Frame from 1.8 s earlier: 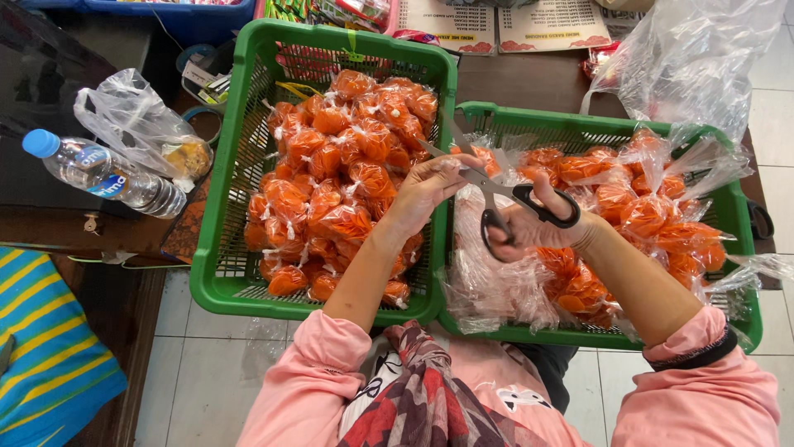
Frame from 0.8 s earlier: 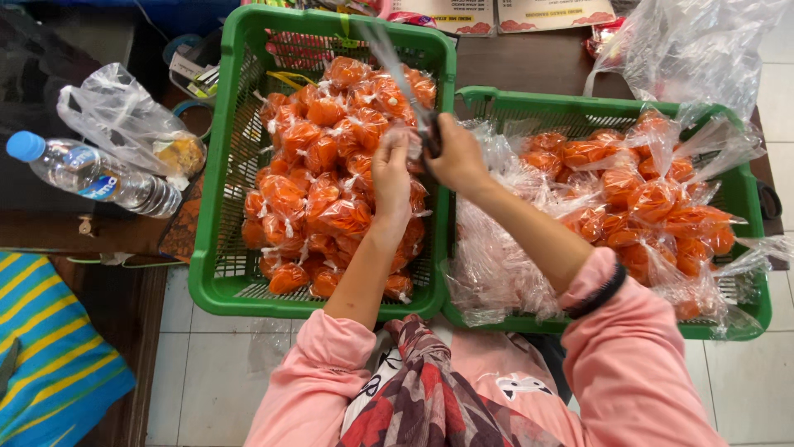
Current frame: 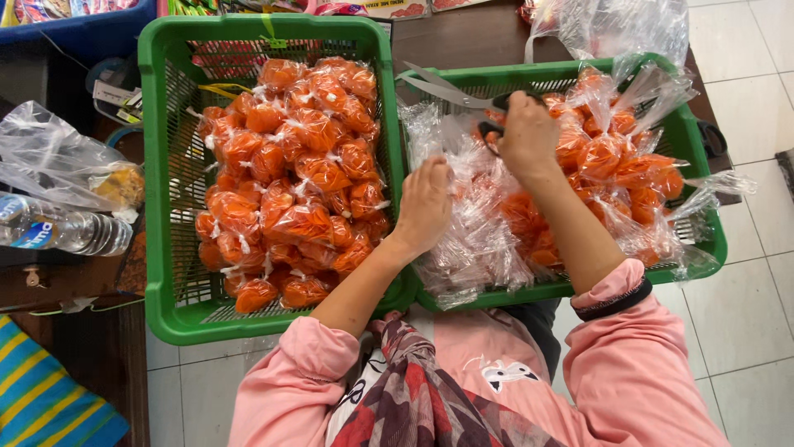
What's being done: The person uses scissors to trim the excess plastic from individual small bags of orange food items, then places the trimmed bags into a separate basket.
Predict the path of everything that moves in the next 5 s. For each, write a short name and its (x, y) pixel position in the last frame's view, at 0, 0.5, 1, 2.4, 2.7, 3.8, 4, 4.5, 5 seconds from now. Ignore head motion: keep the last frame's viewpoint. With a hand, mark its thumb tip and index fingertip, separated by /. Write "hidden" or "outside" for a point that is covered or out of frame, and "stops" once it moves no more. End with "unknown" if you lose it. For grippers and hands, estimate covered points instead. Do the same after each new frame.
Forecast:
black-handled scissors: (478, 106) (497, 104) (445, 98) (445, 164) (437, 157) (447, 154) (503, 80) (388, 102) (418, 75)
small bag of orange food: hidden (485, 131) (413, 126) (389, 119) (407, 119) (425, 125) (418, 127) (362, 127) (359, 134)
clear plastic offcut: hidden hidden hidden hidden hidden (422, 148) (408, 140) (327, 123) (399, 142)
left hand: (444, 190)/(449, 181) (451, 175)/(448, 153) (436, 158)/(427, 139) (366, 129)/(377, 135) (389, 137)/(398, 137) (408, 146)/(415, 144) (393, 137)/(403, 139) (327, 138)/(346, 146) (403, 151)/(412, 155)
right hand: (497, 140)/(513, 115) (515, 135)/(536, 112) (420, 146)/(447, 129) (479, 153)/(465, 216) (474, 135)/(457, 210) (490, 133)/(468, 198) (459, 125)/(471, 109) (363, 153)/(387, 121) (424, 123)/(440, 107)

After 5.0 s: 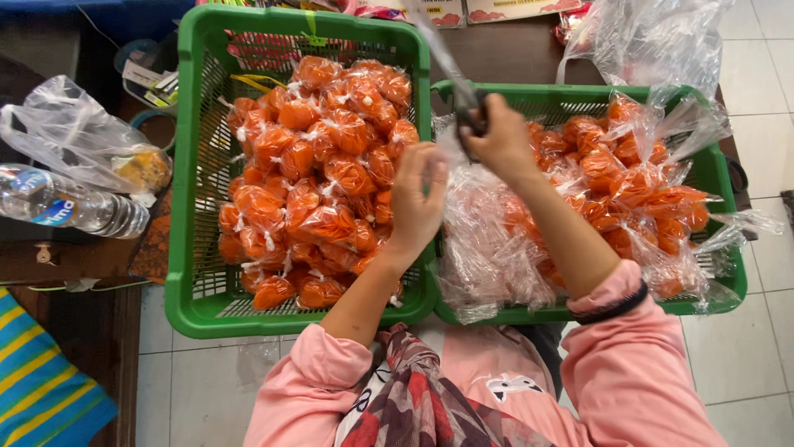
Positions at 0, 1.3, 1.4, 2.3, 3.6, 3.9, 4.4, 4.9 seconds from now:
black-handled scissors: (457, 84) (515, 103) (503, 100) (484, 188) (465, 168) (464, 171) (509, 96) (380, 130)
small bag of orange food: hidden (477, 120) (463, 119) (436, 134) (457, 135) (461, 137) (450, 135) hidden
clear plastic offcut: hidden hidden hidden hidden hidden hidden (418, 146) (358, 146)
left hand: (443, 162)/(452, 166) (481, 184)/(481, 169) (476, 183)/(480, 175) (419, 146)/(425, 154) (432, 149)/(435, 151) (436, 151)/(438, 155) (412, 147)/(416, 153) (368, 156)/(378, 162)
right hand: (457, 133)/(474, 119) (466, 137)/(500, 130) (460, 137)/(489, 130) (536, 186)/(494, 239) (520, 151)/(474, 223) (521, 153)/(470, 232) (466, 147)/(488, 124) (382, 180)/(405, 164)

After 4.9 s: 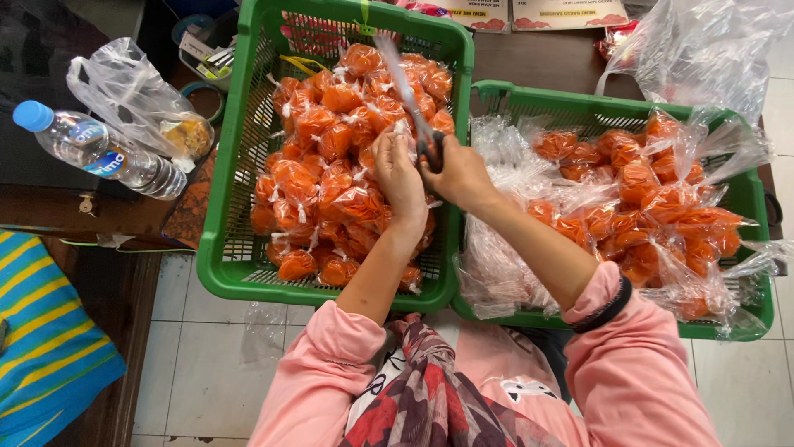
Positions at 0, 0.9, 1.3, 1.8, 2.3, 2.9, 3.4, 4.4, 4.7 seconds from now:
black-handled scissors: (418, 122) (369, 107) (500, 101) (551, 124) (561, 120) (571, 135) (553, 147) (549, 205) (534, 193)
small bag of orange food: hidden (567, 148) (567, 148) (550, 154) (546, 139) (551, 144) (530, 151) (490, 145) (505, 156)
clear plastic offcut: (399, 132) (383, 133) (409, 144) hidden hidden hidden hidden hidden hidden
left hand: (408, 142)/(416, 149) (388, 142)/(384, 127) (414, 152)/(424, 142) (523, 249)/(520, 206) (504, 214)/(497, 190) (518, 207)/(517, 167) (517, 201)/(519, 203) (475, 149)/(479, 148) (484, 164)/(488, 158)
right hand: (414, 171)/(438, 158) (374, 172)/(390, 158) (494, 148)/(510, 132) (540, 154)/(571, 145) (549, 152)/(566, 149) (532, 157)/(549, 157) (511, 161)/(527, 167) (602, 200)/(554, 253) (590, 183)/(534, 245)

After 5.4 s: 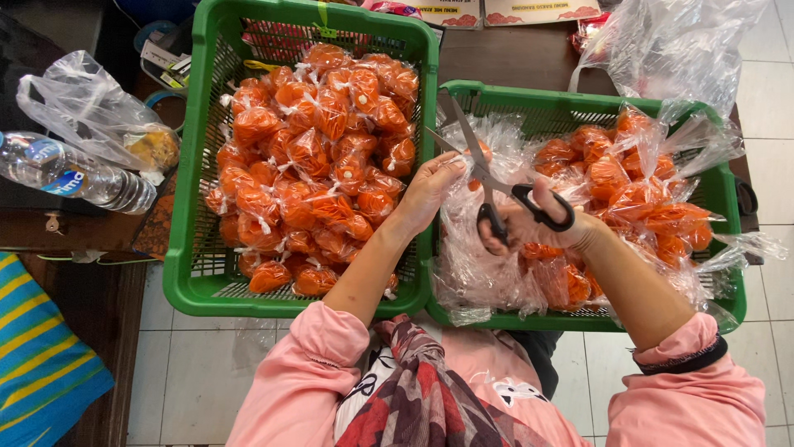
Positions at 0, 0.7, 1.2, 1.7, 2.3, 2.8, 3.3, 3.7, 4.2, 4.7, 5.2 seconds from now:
black-handled scissors: (491, 184) (492, 188) (521, 176) (407, 144) (413, 139) (510, 198) (568, 155) (541, 172) (522, 231) (492, 194) (495, 194)
small bag of orange food: (479, 154) (481, 156) (468, 150) (397, 171) (390, 176) (383, 180) stops
small bag of orange food: hidden hidden hidden hidden hidden (571, 212) (547, 192) (489, 190) (460, 146) (484, 158) (486, 156)
clear plastic offcut: hidden hidden (439, 155) (376, 172) (391, 171) hidden hidden hidden hidden hidden hidden
left hand: (464, 164)/(468, 157) (462, 175)/(458, 181) (444, 157)/(447, 170) (374, 173)/(377, 176) (396, 174)/(404, 172) (486, 214)/(473, 177) (523, 230)/(513, 201) (462, 177)/(473, 193) (427, 149)/(441, 151) (452, 167)/(457, 172) (459, 170)/(467, 176)
right hand: (544, 178)/(487, 241) (551, 184)/(485, 244) (508, 211)/(514, 224) (394, 194)/(419, 173) (424, 183)/(437, 162) (516, 245)/(539, 217) (536, 190)/(577, 169) (514, 199)/(531, 190) (558, 259)/(524, 291) (539, 199)/(494, 256) (547, 190)/(509, 249)

